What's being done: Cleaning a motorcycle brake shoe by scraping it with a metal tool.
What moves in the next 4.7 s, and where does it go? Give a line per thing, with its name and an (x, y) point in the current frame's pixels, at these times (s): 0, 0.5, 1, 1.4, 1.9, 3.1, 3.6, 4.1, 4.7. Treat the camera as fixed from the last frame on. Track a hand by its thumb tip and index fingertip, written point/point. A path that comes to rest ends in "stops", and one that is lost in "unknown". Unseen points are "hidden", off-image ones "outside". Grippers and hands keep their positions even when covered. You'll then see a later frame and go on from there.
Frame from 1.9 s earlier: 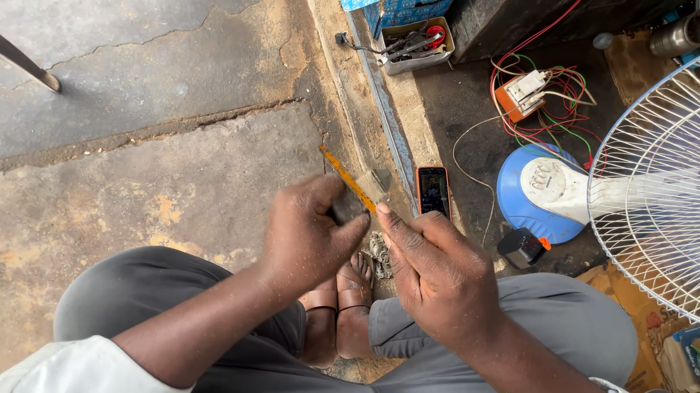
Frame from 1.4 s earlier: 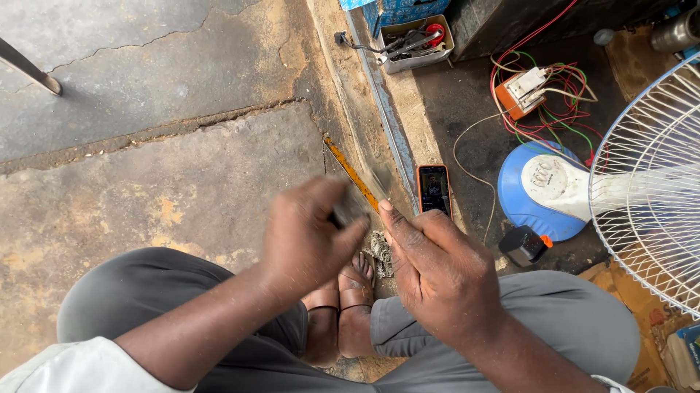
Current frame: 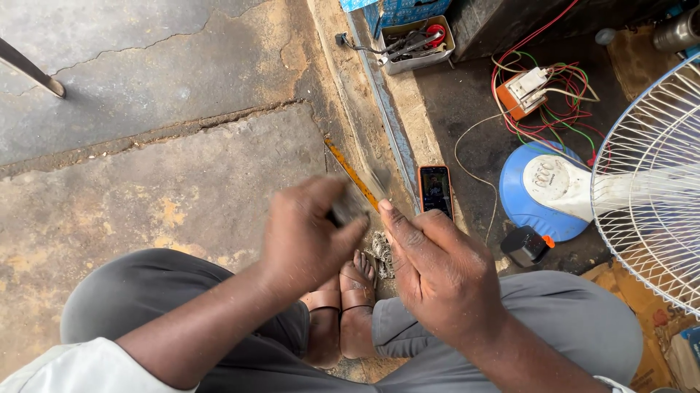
orange hacksaw blade: (353, 176) (358, 171) (350, 175) (354, 172) (359, 173) (383, 175) (380, 180) (387, 173) (386, 173)
grey motorcycle brake shoe: (354, 200) (346, 195) (348, 194) (362, 210) (365, 213) (359, 192) (365, 200) (378, 213) (372, 212)
left hand: (354, 206)/(348, 174) (357, 209)/(350, 175) (361, 221)/(351, 200) (364, 222)/(354, 202) (363, 223)/(357, 188) (359, 211)/(354, 173) (374, 227)/(366, 188) (377, 230)/(373, 195) (378, 231)/(370, 193)
right hand: (390, 241)/(384, 203) (392, 236)/(388, 202) (396, 241)/(387, 202) (392, 241)/(385, 202) (396, 238)/(391, 202) (409, 225)/(407, 192) (399, 228)/(400, 180) stops

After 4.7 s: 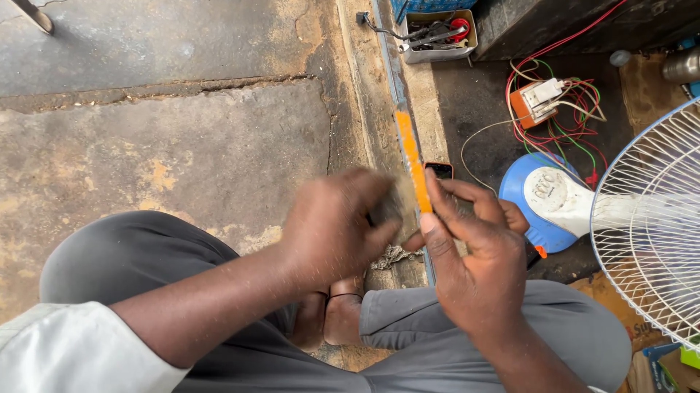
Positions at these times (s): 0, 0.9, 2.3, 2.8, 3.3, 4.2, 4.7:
orange hacksaw blade: (415, 164) (410, 169) (405, 172) (402, 167) (401, 161) (391, 172) (394, 171)
grey motorcycle brake shoe: (390, 203) (385, 194) (380, 192) (379, 196) (381, 203) (374, 193) (371, 197)
left hand: (395, 223)/(391, 183) (395, 225)/(391, 185) (385, 215)/(384, 174) (384, 220)/(384, 180) (387, 225)/(381, 189) (382, 216)/(379, 175) (378, 220)/(379, 183)
right hand: (423, 220)/(427, 176) (425, 220)/(425, 178) (421, 217)/(418, 179) (418, 211)/(414, 174) (416, 212)/(413, 176) (413, 217)/(408, 177) (412, 216)/(408, 181)

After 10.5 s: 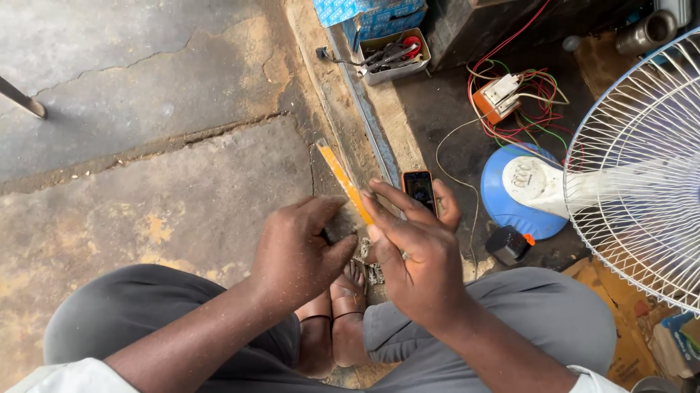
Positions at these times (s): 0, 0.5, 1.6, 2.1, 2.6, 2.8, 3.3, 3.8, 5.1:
orange hacksaw blade: (347, 184) (343, 185) (349, 191) (349, 191) (348, 184) (360, 174) (359, 180) (356, 188) (355, 186)

